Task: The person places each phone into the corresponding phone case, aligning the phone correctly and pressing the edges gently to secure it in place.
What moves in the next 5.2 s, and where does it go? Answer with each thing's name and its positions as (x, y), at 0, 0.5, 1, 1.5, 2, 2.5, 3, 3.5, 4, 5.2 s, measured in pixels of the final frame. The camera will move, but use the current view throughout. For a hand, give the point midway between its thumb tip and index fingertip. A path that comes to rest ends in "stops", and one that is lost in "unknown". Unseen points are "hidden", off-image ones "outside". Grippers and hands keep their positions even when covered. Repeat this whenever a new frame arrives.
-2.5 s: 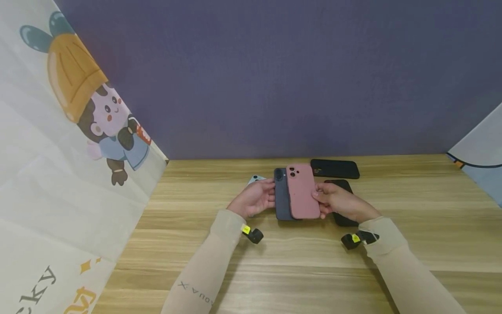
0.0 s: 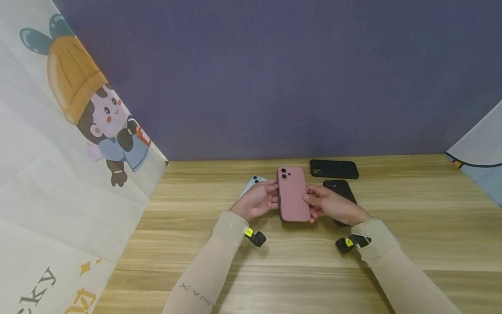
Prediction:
pink phone case: (294, 194) (293, 194) (294, 194) (290, 190) (289, 190) (288, 189) (297, 201) (300, 203) (300, 204) (305, 192)
left hand: (285, 182) (286, 181) (290, 186) (286, 183) (286, 182) (285, 183) (296, 193) (299, 194) stops
right hand: (306, 199) (304, 198) (304, 199) (303, 210) (303, 214) (303, 214) (311, 190) (313, 183) (313, 184) (316, 181)

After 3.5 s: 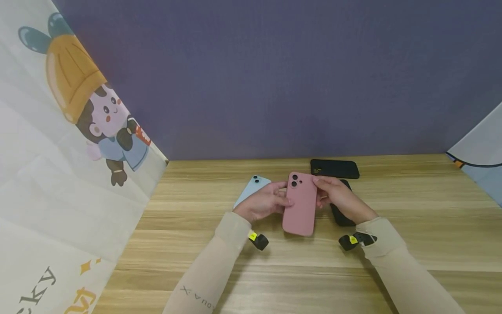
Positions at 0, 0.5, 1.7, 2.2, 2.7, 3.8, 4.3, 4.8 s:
pink phone case: (300, 203) (300, 204) (306, 192) (313, 181) (311, 179) (303, 190) (297, 188) (298, 188)
left hand: (299, 194) (299, 195) (301, 194) (303, 195) (301, 194) (289, 198) (282, 184) (282, 184)
right hand: (314, 183) (313, 184) (316, 181) (327, 172) (325, 172) (324, 176) (316, 176) (317, 178)

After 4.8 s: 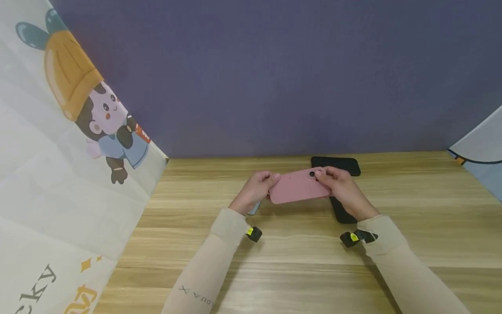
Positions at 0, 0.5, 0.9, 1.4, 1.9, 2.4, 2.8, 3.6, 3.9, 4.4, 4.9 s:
pink phone case: (300, 185) (300, 186) (296, 186) (297, 187) (295, 187) (297, 178) (296, 182) (295, 179) (293, 172) (302, 179) (304, 177)

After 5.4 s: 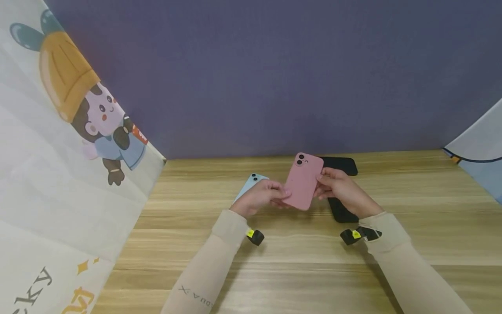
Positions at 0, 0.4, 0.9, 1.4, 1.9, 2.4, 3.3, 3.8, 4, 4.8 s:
pink phone case: (303, 181) (302, 185) (296, 194) (294, 201) (295, 200) (294, 198) (296, 187) stops
left hand: (294, 197) (296, 200) (292, 189) (286, 179) (283, 179) (283, 177) (290, 185) stops
right hand: (318, 179) (318, 180) (310, 187) (305, 192) (305, 191) (305, 192) (309, 183) stops

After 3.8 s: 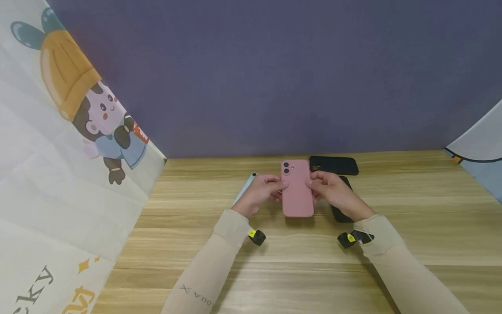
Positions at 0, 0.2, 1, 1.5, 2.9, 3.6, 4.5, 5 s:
pink phone case: (297, 188) (297, 188) (297, 188) (298, 189) (304, 188) (307, 191) (309, 196) (312, 196)
left hand: (291, 185) (291, 186) (291, 186) (291, 187) (283, 180) (275, 178) stops
right hand: (310, 183) (310, 183) (309, 184) (310, 183) (317, 183) (318, 186) stops

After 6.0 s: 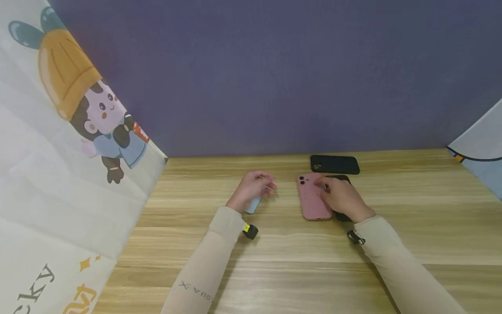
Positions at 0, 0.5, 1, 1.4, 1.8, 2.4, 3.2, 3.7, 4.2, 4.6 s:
left hand: (276, 179) (275, 181) (273, 183) (273, 183) (272, 184) (271, 183) (258, 190) stops
right hand: (320, 188) (317, 195) (316, 200) (316, 200) (316, 201) (318, 200) (318, 199) (321, 196) (334, 182) (343, 170)

